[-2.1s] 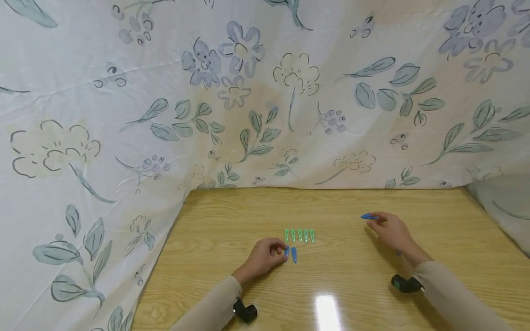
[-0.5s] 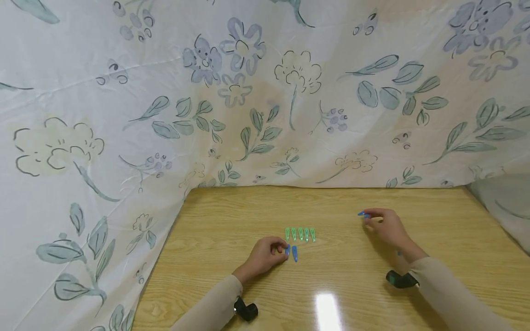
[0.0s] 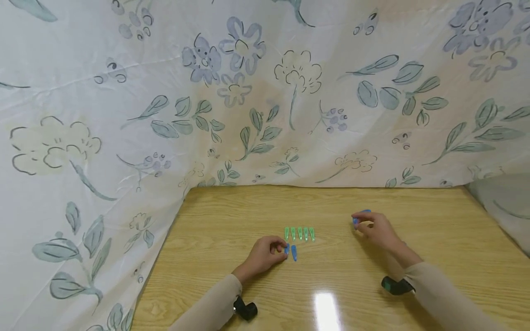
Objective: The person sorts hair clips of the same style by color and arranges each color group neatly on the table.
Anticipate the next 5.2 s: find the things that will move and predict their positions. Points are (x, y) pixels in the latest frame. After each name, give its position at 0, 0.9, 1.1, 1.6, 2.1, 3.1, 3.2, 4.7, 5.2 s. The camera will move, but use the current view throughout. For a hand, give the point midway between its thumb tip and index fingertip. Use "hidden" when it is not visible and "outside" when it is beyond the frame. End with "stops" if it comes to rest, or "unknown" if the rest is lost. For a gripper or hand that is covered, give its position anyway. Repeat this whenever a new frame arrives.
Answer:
blue hair clip: (356, 222) (336, 239) (330, 243) (315, 249) (303, 253) stops
right hand: (356, 222) (337, 238) (331, 243) (316, 251) (303, 255) (301, 255) (301, 255) (321, 239) (345, 222)

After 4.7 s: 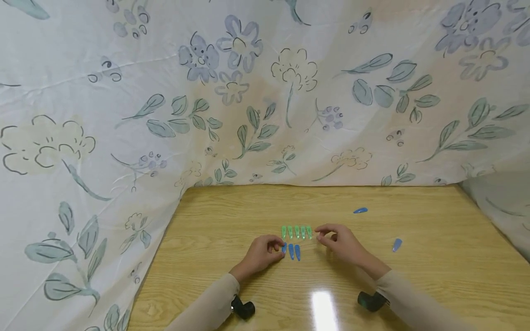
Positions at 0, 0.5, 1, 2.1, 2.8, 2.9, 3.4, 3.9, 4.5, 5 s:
blue hair clip: (360, 211) (360, 211) (360, 211) (358, 207) (357, 212) (356, 213) (351, 215) (342, 222) (329, 235) (316, 246)
right hand: (318, 236) (342, 218) (359, 212) (358, 207) (357, 210) (356, 210) (352, 212) (343, 219) (329, 232) (316, 244)

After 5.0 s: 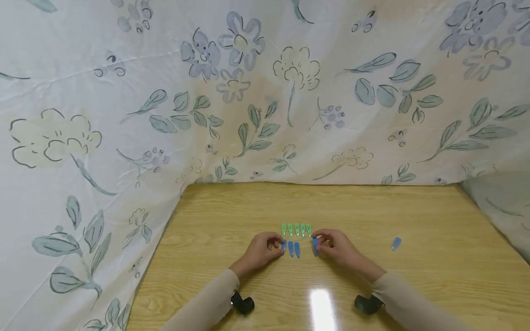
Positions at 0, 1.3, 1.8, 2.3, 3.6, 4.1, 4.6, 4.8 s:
blue hair clip: (316, 246) (304, 249) stops
right hand: (316, 243) (304, 249) (305, 250) (305, 249) (350, 241) (381, 238) (402, 239) (402, 239)

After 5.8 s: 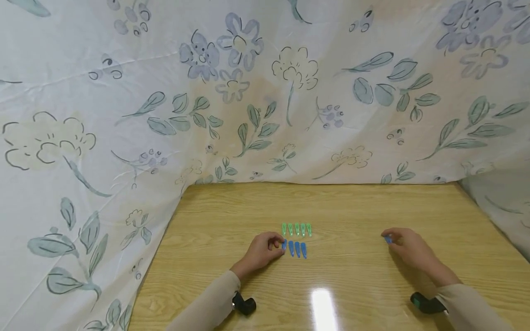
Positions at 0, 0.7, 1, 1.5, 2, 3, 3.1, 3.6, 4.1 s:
blue hair clip: (388, 240) (375, 239) (366, 238) (352, 239) (335, 242) (314, 247) (314, 247) (312, 249) hidden
right hand: (388, 242) (374, 238) (366, 237) (351, 239) (335, 242) (314, 250) stops

